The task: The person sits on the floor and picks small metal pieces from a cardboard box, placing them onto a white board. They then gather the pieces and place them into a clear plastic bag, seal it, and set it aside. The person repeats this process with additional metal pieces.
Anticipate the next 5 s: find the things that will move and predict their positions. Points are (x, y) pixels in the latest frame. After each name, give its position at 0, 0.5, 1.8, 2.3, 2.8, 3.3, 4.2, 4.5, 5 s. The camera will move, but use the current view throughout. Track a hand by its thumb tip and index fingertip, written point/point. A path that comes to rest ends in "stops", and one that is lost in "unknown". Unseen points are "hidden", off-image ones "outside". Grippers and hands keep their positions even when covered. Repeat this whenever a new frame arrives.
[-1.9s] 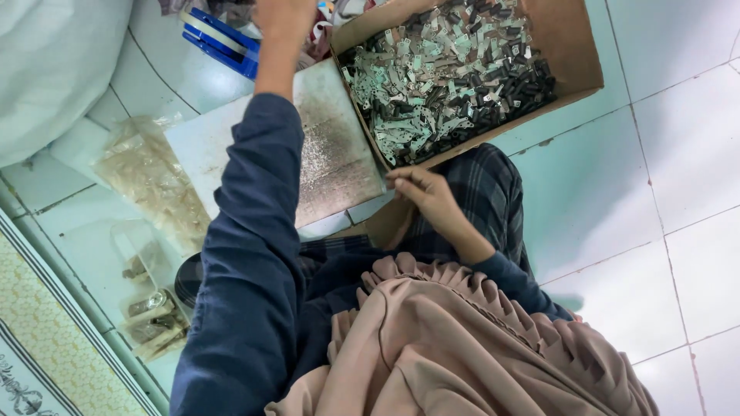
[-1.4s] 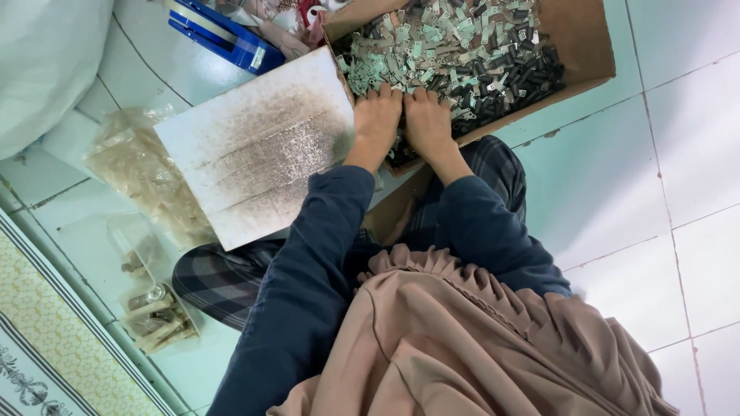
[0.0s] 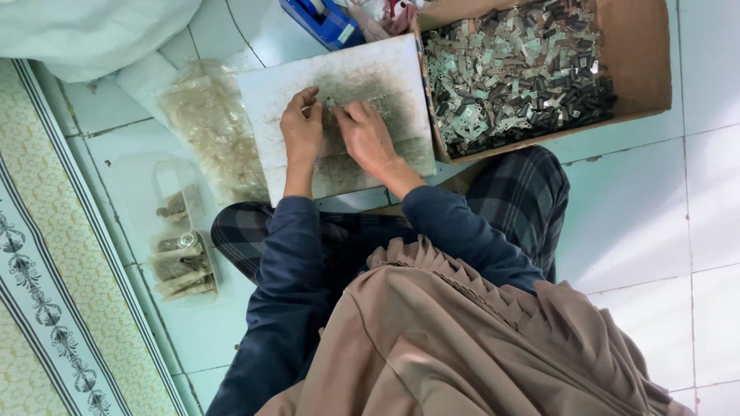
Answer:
flat silver metal blade: hidden hidden (471, 109) (345, 107) stops
flat silver metal blade: hidden hidden hidden hidden hidden hidden (400, 97) (355, 105) (354, 105)
left hand: (314, 104)/(312, 90) (366, 93)/(373, 77) (462, 107)/(472, 97) (326, 124)/(323, 107) (395, 89)/(403, 72) (454, 79)/(456, 62) (395, 108)/(393, 99) (354, 139)/(347, 118) (385, 109)/(383, 92)
right hand: (336, 122)/(333, 111) (385, 110)/(379, 97) (470, 118)/(474, 115) (351, 107)/(351, 95) (415, 80)/(413, 70) (469, 75)/(475, 70) (406, 88)/(403, 83) (350, 87)/(348, 80) (413, 79)/(414, 55)

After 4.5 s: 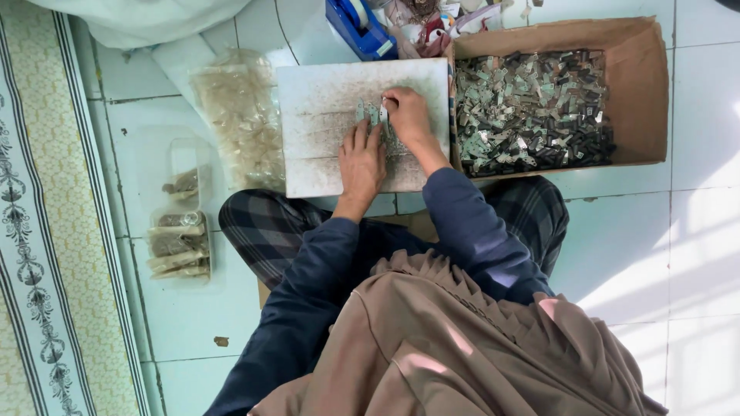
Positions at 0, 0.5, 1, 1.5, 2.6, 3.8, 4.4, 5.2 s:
left hand: (382, 145)/(379, 125) (417, 122)/(417, 107) (466, 123)/(477, 113) (453, 139)/(475, 108) (390, 148)/(388, 125) (466, 141)/(466, 142) (458, 139)/(483, 117) (461, 143)/(476, 122)
right hand: (384, 98)/(383, 93) (447, 99)/(451, 79) (496, 130)/(491, 121) (495, 133)/(497, 138) (399, 99)/(398, 97) (492, 147)/(494, 139) (482, 153)/(491, 149) (488, 137)/(496, 103)

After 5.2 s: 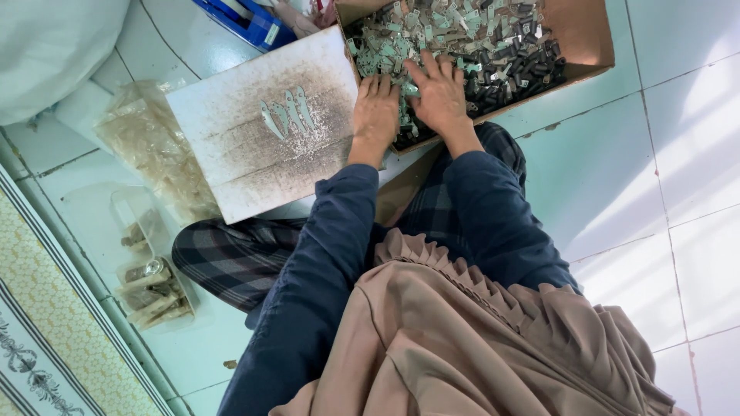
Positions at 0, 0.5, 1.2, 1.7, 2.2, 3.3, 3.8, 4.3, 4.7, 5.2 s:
flat silver metal blade: hidden hidden hidden hidden (390, 56) hidden (304, 103) stops
flat silver metal blade: hidden hidden hidden hidden hidden hidden hidden (397, 74) (417, 93) (347, 125)
left hand: (386, 114)/(396, 86) (398, 117)/(398, 101) (392, 119)/(397, 112) (396, 121)/(395, 119) (399, 113)/(402, 112) (319, 102)/(320, 89) (366, 56)/(374, 54) (355, 57)/(377, 39) (385, 93)/(396, 81) (344, 126)/(344, 116)
right hand: (411, 99)/(407, 59) (416, 58)/(412, 46) (405, 59)/(408, 42) (368, 55)/(381, 33) (379, 53)/(381, 51) (349, 60)/(348, 55) (379, 68)/(379, 62) (391, 76)/(391, 70) (406, 102)/(410, 108) (340, 137)/(338, 134)

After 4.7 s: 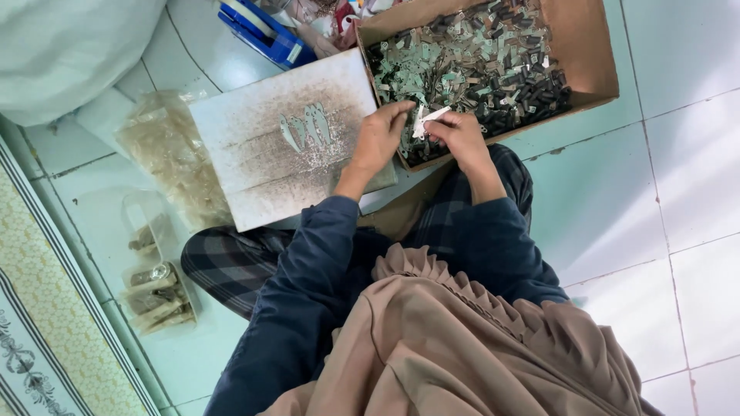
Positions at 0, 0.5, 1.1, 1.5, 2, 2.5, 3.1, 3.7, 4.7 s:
flat silver metal blade: (434, 116) (365, 143) (283, 170) (291, 170) stops
flat silver metal blade: hidden hidden hidden hidden hidden (419, 120) (321, 167) (331, 153) (304, 167)
left hand: (404, 115)/(415, 104) (361, 144)/(362, 135) (271, 174)/(272, 161) (353, 129)/(361, 118) (392, 125)/(391, 133) (411, 115)/(416, 106) (305, 172)/(305, 160) (322, 160)/(323, 151) (394, 138)/(399, 130)
right hand: (423, 124)/(426, 130) (359, 154)/(357, 151) (287, 171)/(278, 168) (389, 109)/(373, 104) (405, 113)/(402, 109) (426, 120)/(426, 120) (327, 171)/(328, 168) (335, 156)/(337, 149) (431, 124)/(435, 125)

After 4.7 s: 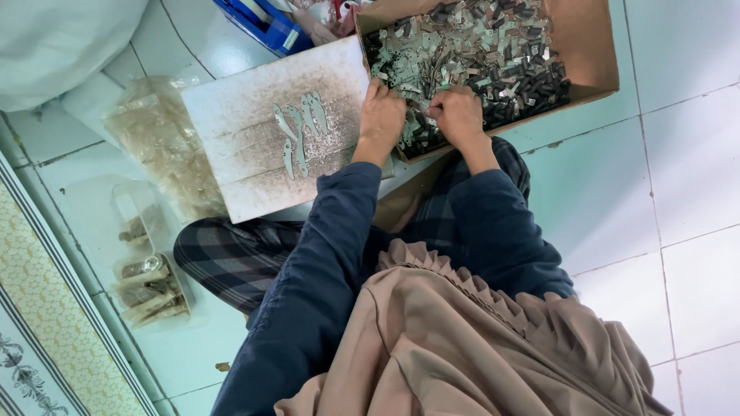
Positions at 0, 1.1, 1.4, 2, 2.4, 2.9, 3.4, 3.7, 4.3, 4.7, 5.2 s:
flat silver metal blade: (425, 107) (304, 141) (310, 152) stops
flat silver metal blade: hidden hidden hidden hidden (393, 122) (314, 157) (317, 152) stops
left hand: (391, 125)/(397, 117) (300, 171)/(300, 161) (364, 120)/(372, 104) (403, 113)/(405, 111) (390, 128)/(392, 116) (298, 185)/(300, 174) (368, 134)/(376, 125) (405, 131)/(406, 135) stops
right hand: (429, 111)/(433, 112) (308, 153)/(308, 134) (408, 104)/(405, 98) (420, 111)/(422, 106) (393, 124)/(396, 119) (307, 162)/(304, 159) (403, 102)/(399, 96) (397, 78)/(395, 72) (402, 78)/(403, 70) (405, 70)/(404, 49) (422, 63)/(422, 61)

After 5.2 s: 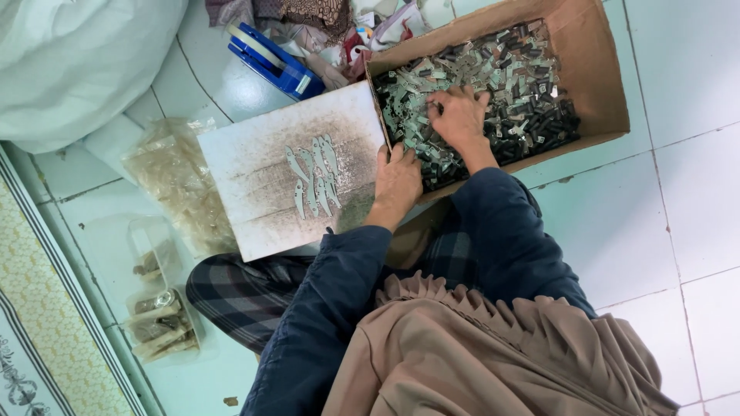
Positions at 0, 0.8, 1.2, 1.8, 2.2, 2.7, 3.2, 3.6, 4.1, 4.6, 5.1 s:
flat silver metal blade: hidden hidden hidden hidden hidden hidden hidden (450, 120) (333, 185) (323, 203) (323, 203)
left hand: (416, 169)/(415, 170) (414, 169)/(414, 168) (415, 168)/(415, 168) (411, 170)/(416, 165) (411, 167)/(413, 168) (411, 168)/(415, 167) (408, 175)/(414, 169) (420, 171)/(421, 167) (325, 232)/(327, 217) (239, 251)/(233, 234) (186, 273)/(190, 261)
right hand: (431, 107)/(431, 105) (433, 147)/(429, 143) (464, 108)/(451, 114) (446, 87)/(440, 77) (443, 138)/(435, 148) (454, 145)/(448, 147) (459, 107)/(442, 91) (452, 123)/(453, 117) (339, 197)/(335, 181) (264, 218)/(247, 210) (210, 238)/(200, 237)

